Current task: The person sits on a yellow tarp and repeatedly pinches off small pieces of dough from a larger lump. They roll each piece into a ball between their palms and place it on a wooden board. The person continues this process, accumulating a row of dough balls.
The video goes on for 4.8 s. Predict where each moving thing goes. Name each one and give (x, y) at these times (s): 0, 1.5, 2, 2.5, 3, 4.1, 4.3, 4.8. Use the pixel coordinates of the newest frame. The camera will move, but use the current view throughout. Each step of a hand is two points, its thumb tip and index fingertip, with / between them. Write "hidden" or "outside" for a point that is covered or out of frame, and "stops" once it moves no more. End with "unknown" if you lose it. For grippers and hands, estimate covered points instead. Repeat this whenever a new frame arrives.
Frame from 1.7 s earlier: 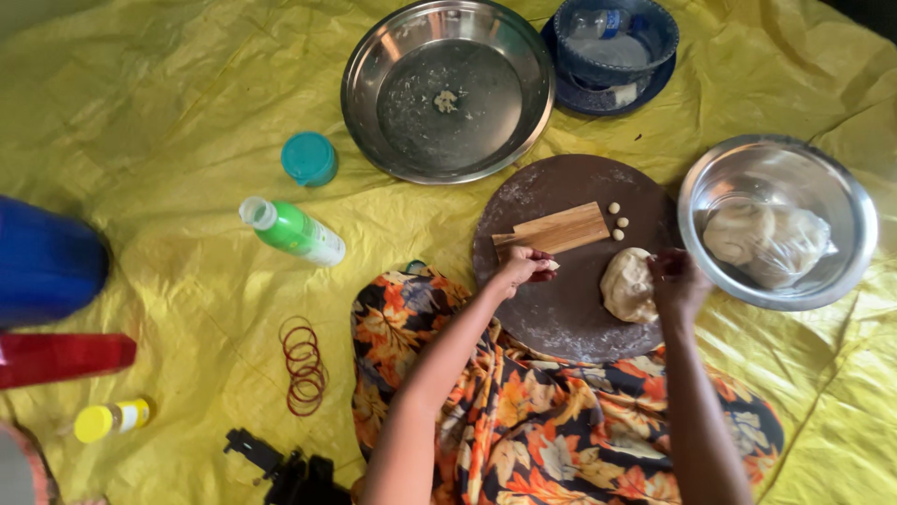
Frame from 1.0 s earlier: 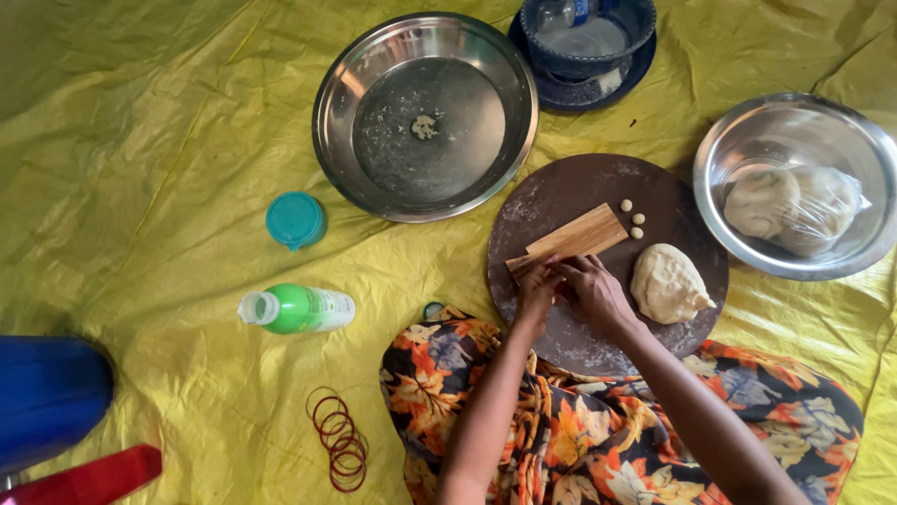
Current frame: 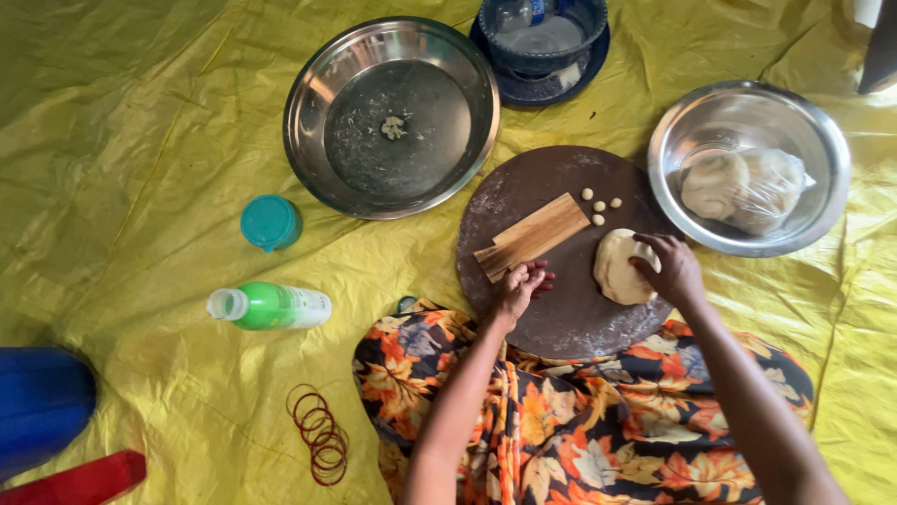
large dough lump: (625, 267) (606, 257) (615, 266) (642, 274) (653, 289) stops
small dough ball: hidden hidden (662, 293) (651, 295) hidden (609, 287) (671, 282) (646, 269)
left hand: (540, 273)/(544, 267) (626, 262)/(623, 267) (631, 269)/(630, 271) (615, 264)/(624, 261) (624, 240)/(643, 220) (541, 220)/(554, 204) (599, 229)/(608, 223) (641, 250)/(645, 261)
right hand: (631, 261)/(636, 235) (649, 273)/(647, 261) (659, 294)/(661, 288) (660, 296)/(648, 289) (644, 325)/(646, 269) (610, 295)/(602, 272) (648, 278)/(653, 257) (661, 271)/(657, 258)

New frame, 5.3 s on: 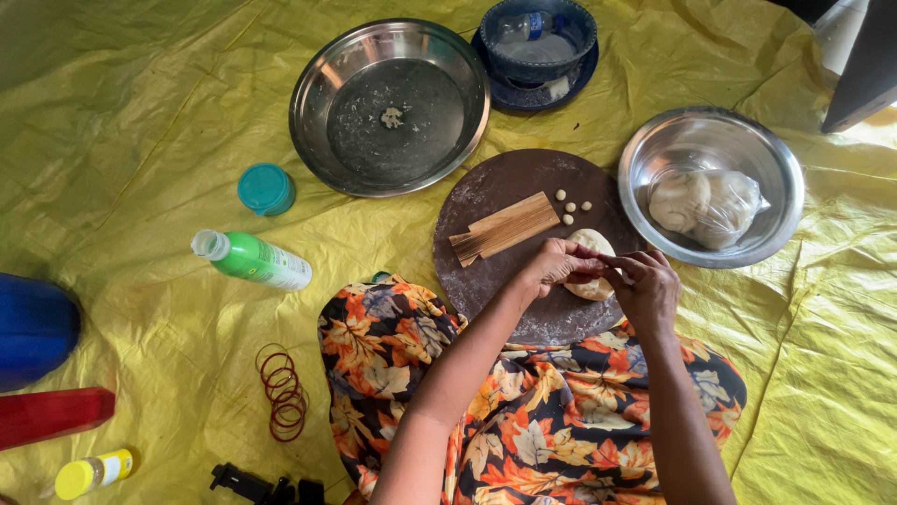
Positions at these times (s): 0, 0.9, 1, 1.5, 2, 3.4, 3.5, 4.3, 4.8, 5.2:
left hand: (598, 263)/(599, 259) (582, 238)/(589, 240) (578, 232)/(588, 235) (597, 248)/(607, 240) (570, 235)/(597, 231) (587, 257)/(590, 255) (584, 260)/(586, 258) (541, 257)/(557, 244) (521, 221)/(559, 226) (557, 243)/(585, 240)
right hand: (604, 270)/(606, 256) (638, 248)/(652, 235) (618, 255)/(662, 224) (617, 228)/(616, 215) (591, 237)/(601, 206) (590, 263)/(592, 248) (589, 264)/(595, 255) (585, 293)/(603, 263) (525, 278)/(541, 250) (574, 230)/(601, 212)

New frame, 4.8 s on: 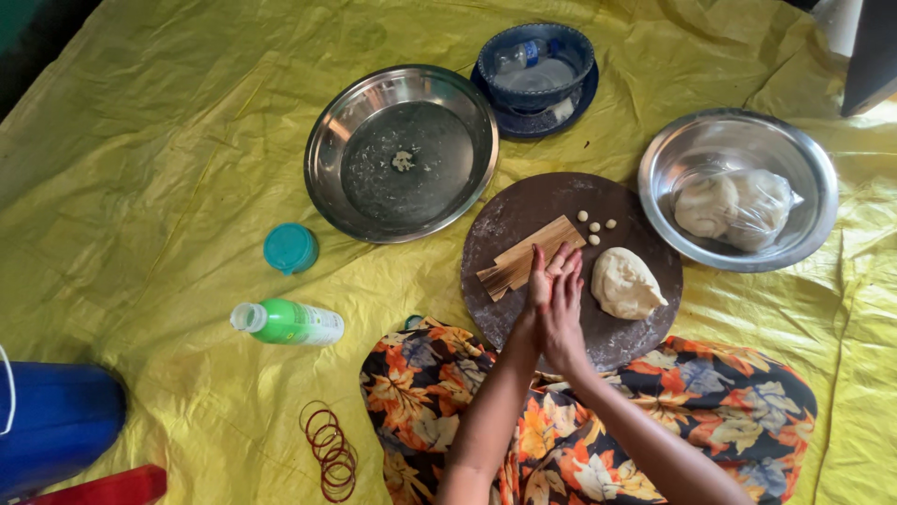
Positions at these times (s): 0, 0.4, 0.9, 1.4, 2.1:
left hand: (532, 245)/(571, 241) (572, 263)/(601, 253) (571, 261)/(600, 252) (552, 241)/(565, 216) (578, 268)/(554, 223)
right hand: (545, 300)/(557, 270) (588, 246)/(612, 222) (567, 260)/(582, 232) (549, 291)/(568, 258) (585, 284)/(567, 279)

